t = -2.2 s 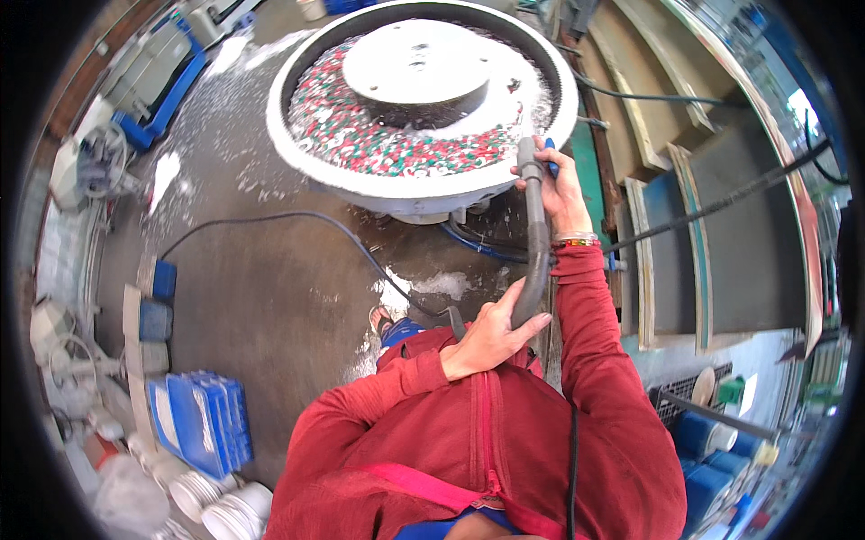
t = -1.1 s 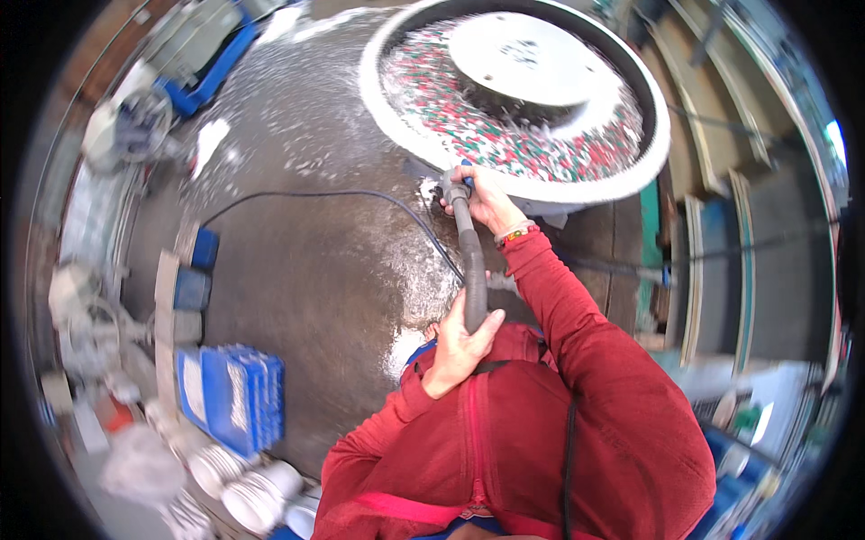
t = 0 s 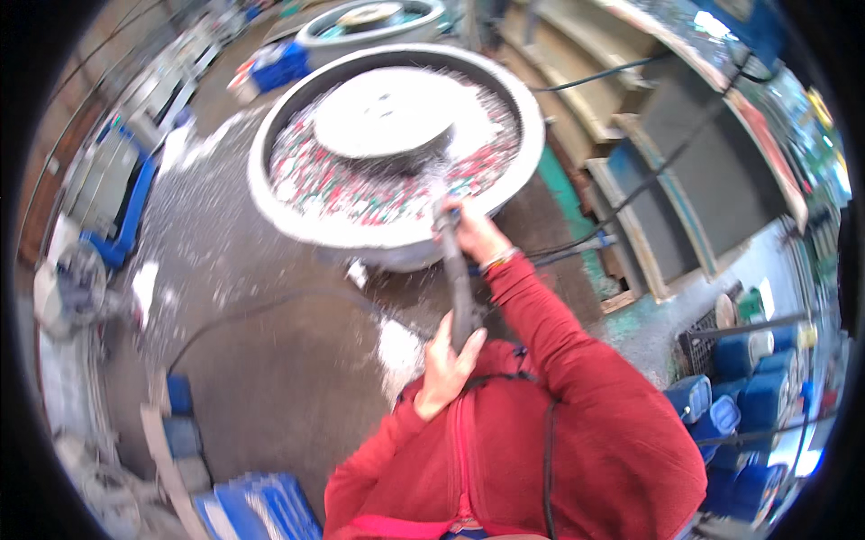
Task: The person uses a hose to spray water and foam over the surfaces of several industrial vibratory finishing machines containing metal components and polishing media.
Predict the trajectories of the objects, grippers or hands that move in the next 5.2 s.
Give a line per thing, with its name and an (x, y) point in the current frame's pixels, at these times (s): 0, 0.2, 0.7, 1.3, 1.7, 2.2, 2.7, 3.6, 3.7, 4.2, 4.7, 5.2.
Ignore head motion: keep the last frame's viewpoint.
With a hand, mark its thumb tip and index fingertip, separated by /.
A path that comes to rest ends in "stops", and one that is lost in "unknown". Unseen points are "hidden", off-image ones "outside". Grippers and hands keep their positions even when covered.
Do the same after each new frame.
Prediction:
gray-black water hose with blue valve nozzle: (457, 273) (487, 257) (523, 256) (534, 218) (569, 179) (587, 183) (592, 176) (560, 189) (554, 194) (555, 210) (458, 286) (408, 309)
left hand: (480, 333)/(469, 312) (516, 316)/(510, 304) (552, 325)/(539, 298) (565, 274)/(543, 252) (614, 227)/(592, 204) (635, 217)/(614, 200) (635, 204)/(617, 201) (622, 212)/(596, 204) (617, 216)/(590, 208) (602, 252)/(578, 240) (508, 345)/(482, 331) (463, 381)/(423, 362)
right hand: (448, 205)/(439, 204) (471, 193)/(465, 191) (510, 190)/(501, 190) (511, 158)/(503, 161) (536, 129)/(516, 122) (553, 145)/(533, 142) (558, 137)/(539, 131) (515, 167)/(499, 175) (507, 170)/(491, 178) (526, 165)/(513, 169) (414, 223)/(403, 226) (367, 238)/(359, 243)

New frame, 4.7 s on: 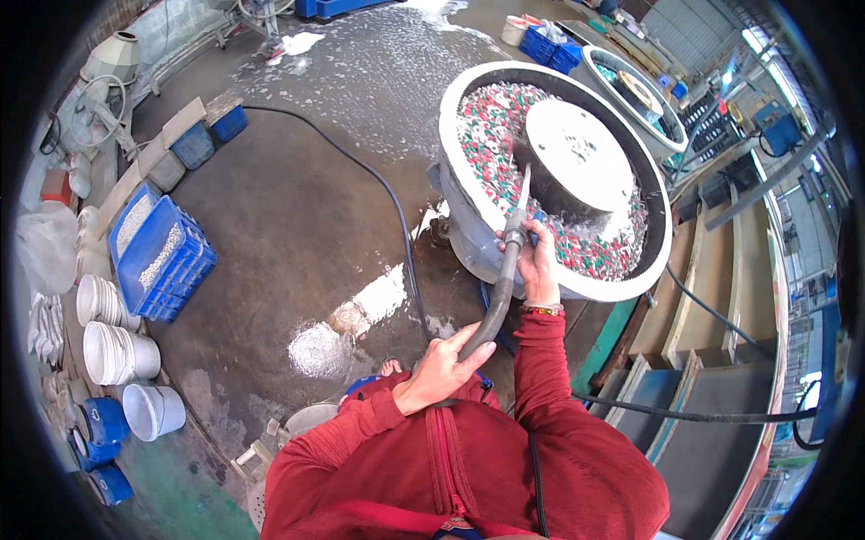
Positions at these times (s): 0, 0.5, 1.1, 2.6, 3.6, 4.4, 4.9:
gray-black water hose with blue valve nozzle: (506, 282) (467, 249) (427, 162) (395, 110) (415, 143) (419, 150) (417, 137)
left hand: (491, 347)/(485, 321) (443, 324)/(435, 283) (374, 184)/(381, 149) (342, 92)/(364, 92) (362, 145)/(388, 135) (377, 152)/(399, 139) (362, 138)/(386, 119)
right hand: (529, 220)/(519, 214) (497, 188)/(487, 185) (474, 138)/(470, 142) (454, 120)/(454, 126) (476, 145)/(471, 149) (465, 143)/(460, 147) (468, 134)/(469, 136)

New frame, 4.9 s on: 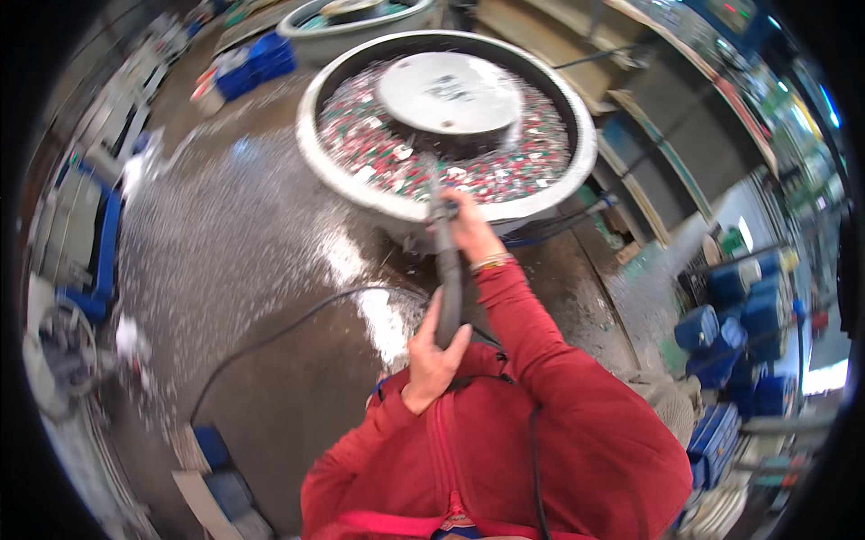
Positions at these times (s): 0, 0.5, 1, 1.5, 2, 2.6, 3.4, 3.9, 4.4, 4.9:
gray-black water hose with blue valve nozzle: (447, 256) (402, 257) (481, 272) (477, 260) (481, 263) (518, 266) (448, 261) (396, 271) (361, 287) (466, 270)
left hand: (462, 327)/(437, 289) (416, 336)/(385, 295) (466, 348)/(450, 300) (488, 335)/(457, 291) (487, 328)/(467, 286) (517, 339)/(516, 310) (458, 333)/(444, 308) (402, 348)/(392, 324) (361, 356)/(354, 332) (460, 335)/(460, 311)
right hand: (442, 194)/(435, 195) (401, 189)/(397, 190) (489, 204)/(478, 204) (466, 194)/(454, 198) (489, 201)/(480, 200) (529, 203)/(522, 188) (446, 201)/(437, 206) (392, 204)/(388, 201) (366, 213)/(367, 214) (482, 211)/(477, 208)

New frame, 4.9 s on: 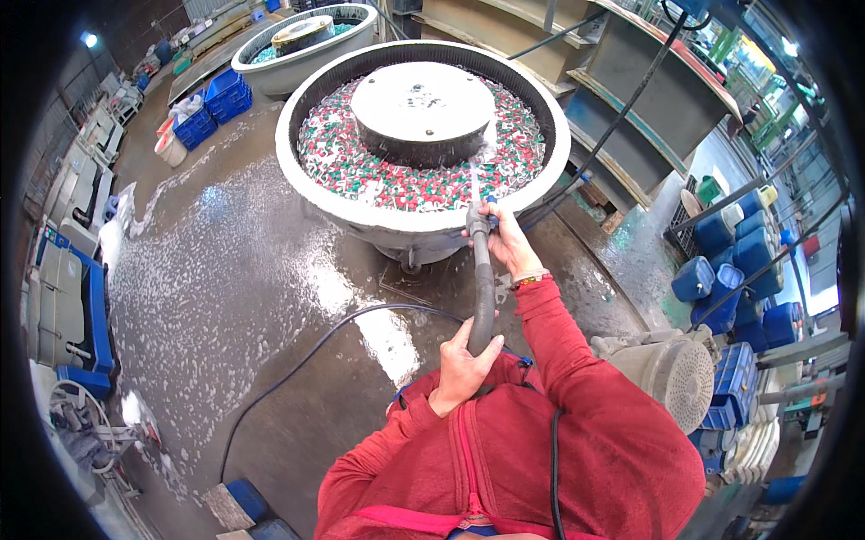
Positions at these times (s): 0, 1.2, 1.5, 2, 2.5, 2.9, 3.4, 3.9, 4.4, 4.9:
gray-black water hose with blue valve nozzle: (484, 270) (552, 235) (553, 234) (472, 232) (392, 226) (349, 229) (338, 233) (405, 237) (425, 226) (340, 220)
left hand: (499, 337)/(492, 313) (581, 288)/(572, 270) (581, 286)/(569, 268) (513, 274)/(499, 260) (412, 286)/(403, 263) (352, 290)/(346, 269) (338, 292)/(332, 269) (399, 283)/(398, 261) (421, 268)/(419, 250) (328, 263)/(324, 249)
right hand: (484, 208)/(476, 207) (538, 179)/(525, 181) (535, 181)/(524, 180) (445, 185)/(438, 193) (378, 172)/(376, 170) (344, 177)/(347, 178) (338, 177)/(340, 174) (418, 191)/(416, 193) (435, 183)/(431, 186) (347, 160)/(355, 160)

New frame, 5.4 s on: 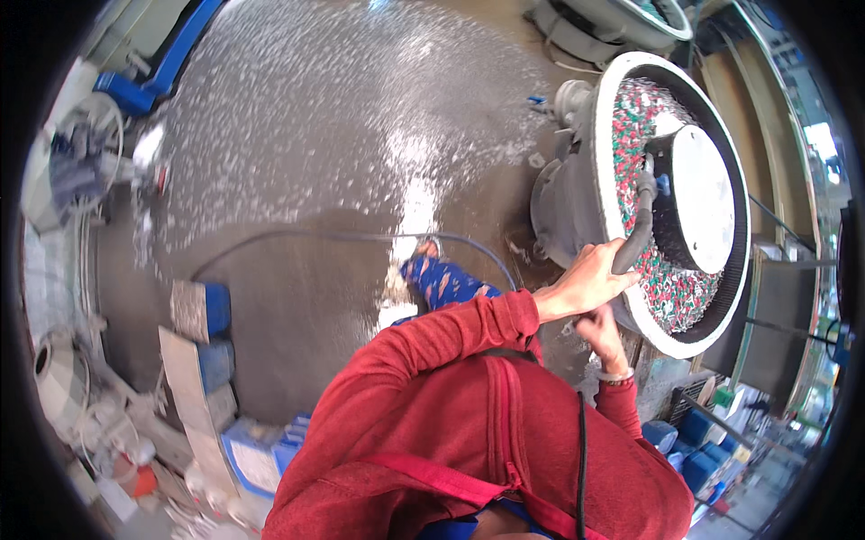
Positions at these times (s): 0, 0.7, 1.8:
gray-black water hose with blue valve nozzle: (643, 224) (664, 164) (675, 142)
left hand: (632, 278)/(623, 254) (575, 149)/(575, 161) (542, 124)/(534, 131)
right hand: (574, 318)/(568, 299) (607, 191)/(612, 189) (651, 128)/(646, 130)

